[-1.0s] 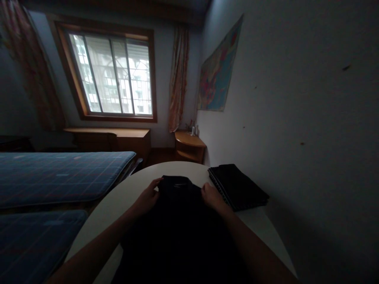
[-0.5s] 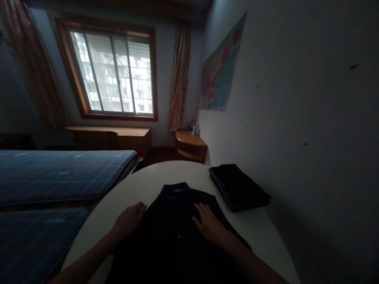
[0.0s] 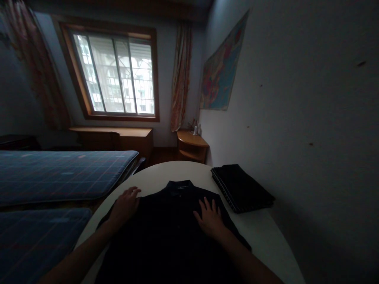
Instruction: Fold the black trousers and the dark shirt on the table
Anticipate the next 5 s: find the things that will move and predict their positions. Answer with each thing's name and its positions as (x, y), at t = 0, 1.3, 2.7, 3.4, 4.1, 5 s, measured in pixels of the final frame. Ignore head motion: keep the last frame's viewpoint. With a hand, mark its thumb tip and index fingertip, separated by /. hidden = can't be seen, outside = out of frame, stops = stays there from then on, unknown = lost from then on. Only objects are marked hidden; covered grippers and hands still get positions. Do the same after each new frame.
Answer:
dark collared shirt: (173, 237) (169, 231) (162, 216) (155, 221) (155, 218) (155, 215)
left hand: (137, 198)/(140, 192) (159, 202)/(156, 191) (158, 194)/(156, 186) (148, 202)/(146, 191) (152, 197)/(146, 190) (157, 190)/(154, 183)
right hand: (194, 212)/(200, 200) (185, 204)/(193, 193) (165, 213)/(169, 199) (201, 195)/(209, 191) (205, 193)/(203, 190) (196, 183)/(198, 178)

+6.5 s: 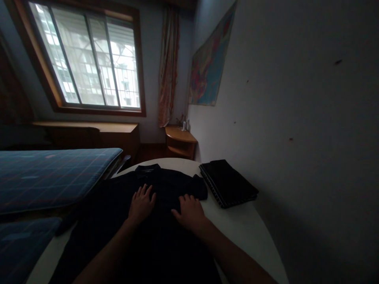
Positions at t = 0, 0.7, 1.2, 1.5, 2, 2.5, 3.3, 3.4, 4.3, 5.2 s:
dark collared shirt: (139, 222) (139, 213) (139, 215) (139, 215) (139, 215) (140, 215) (139, 215) stops
right hand: (173, 209)/(178, 200) (182, 180)/(186, 176) (194, 184)/(195, 178) (195, 182)/(194, 175) (190, 180)/(192, 171) (177, 190)/(180, 176) (170, 192)/(175, 183) (170, 189)/(176, 182) (176, 193)/(181, 184) (181, 200)/(177, 193)

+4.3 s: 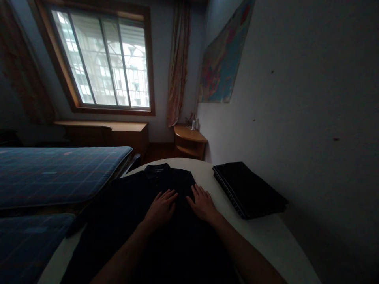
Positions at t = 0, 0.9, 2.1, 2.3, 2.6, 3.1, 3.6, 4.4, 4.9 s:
dark collared shirt: (148, 222) (148, 223) (142, 226) (142, 226) (143, 227) (142, 228) (140, 229) (139, 231) (151, 224)
left hand: (174, 204)/(178, 194) (176, 202)/(182, 193) (168, 192)/(176, 189) (174, 196)/(177, 191) (173, 194)/(176, 188) (173, 183)/(173, 174) (165, 189)/(170, 178) (169, 191)/(167, 181) (180, 188)/(177, 180)
right hand: (187, 197)/(192, 187) (194, 206)/(189, 198) (184, 239)/(175, 223) (181, 244)/(181, 228) (186, 237)/(184, 233) (176, 234)/(172, 222) (162, 255)/(149, 251) (153, 278)/(149, 241) (167, 273)/(167, 230)

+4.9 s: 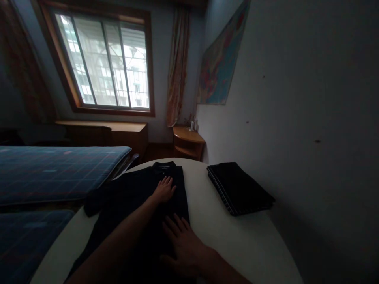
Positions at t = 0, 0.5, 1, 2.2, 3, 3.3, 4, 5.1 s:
dark collared shirt: (146, 219) (163, 206) (165, 213) (161, 223) (161, 219) (161, 220) (165, 222) (169, 216)
left hand: (175, 187)/(172, 179) (186, 176)/(183, 170) (185, 187)/(187, 182) (180, 254)/(189, 254) outside/(199, 251) outside/(205, 261) (185, 260)/(190, 236) (125, 187)/(124, 185)
right hand: (158, 262)/(160, 224) (180, 228)/(179, 204) (181, 228)/(179, 210) outside (197, 277)/(191, 258) (188, 220)/(185, 206) (191, 231)/(191, 212) (182, 193)/(185, 184)

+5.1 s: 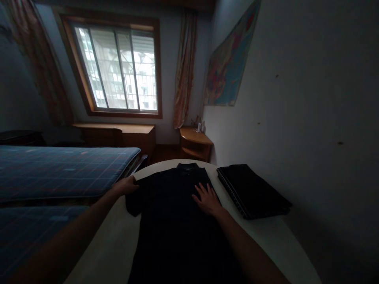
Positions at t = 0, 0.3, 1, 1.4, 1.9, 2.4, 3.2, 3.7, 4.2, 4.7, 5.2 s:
dark collared shirt: (179, 216) (181, 216) (185, 217) (187, 216) (187, 214) (188, 211) stops
left hand: (137, 186)/(136, 184) (146, 178)/(144, 175) (152, 197)/(156, 193) (149, 203)/(154, 198) (148, 203)/(153, 200) (152, 202)/(151, 204) (160, 200)/(161, 200) (165, 203)/(166, 203) (167, 202)/(169, 204) (150, 201)/(154, 198) (153, 203)/(156, 201)
right hand: (192, 194)/(195, 185) (194, 196)/(198, 186) (195, 193)/(200, 187) (177, 189)/(180, 190) (167, 188)/(166, 182) (159, 182)/(162, 175) (160, 185)/(166, 172) (168, 181)/(167, 175) (170, 179)/(172, 177) (173, 182)/(176, 181) (173, 180)/(175, 178)

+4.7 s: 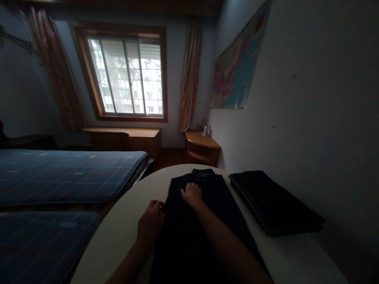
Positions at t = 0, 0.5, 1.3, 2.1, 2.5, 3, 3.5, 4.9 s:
dark collared shirt: (201, 223) (202, 223) (204, 219) (203, 219) (203, 220) (205, 221) (207, 221) (212, 230)
left hand: (159, 211)/(164, 207) (163, 212)/(165, 210) (162, 211)/(168, 204) (163, 210)/(166, 207) (162, 210)/(162, 211) (173, 213)/(175, 212) (178, 213)/(181, 212) (195, 257)/(200, 239)
right hand: (183, 189)/(186, 188) (183, 187)/(184, 185) (177, 176)/(175, 174) (172, 183)/(171, 180) (169, 188)/(173, 180) (169, 190)/(173, 178) (178, 181)/(180, 175) (202, 200)/(206, 203)

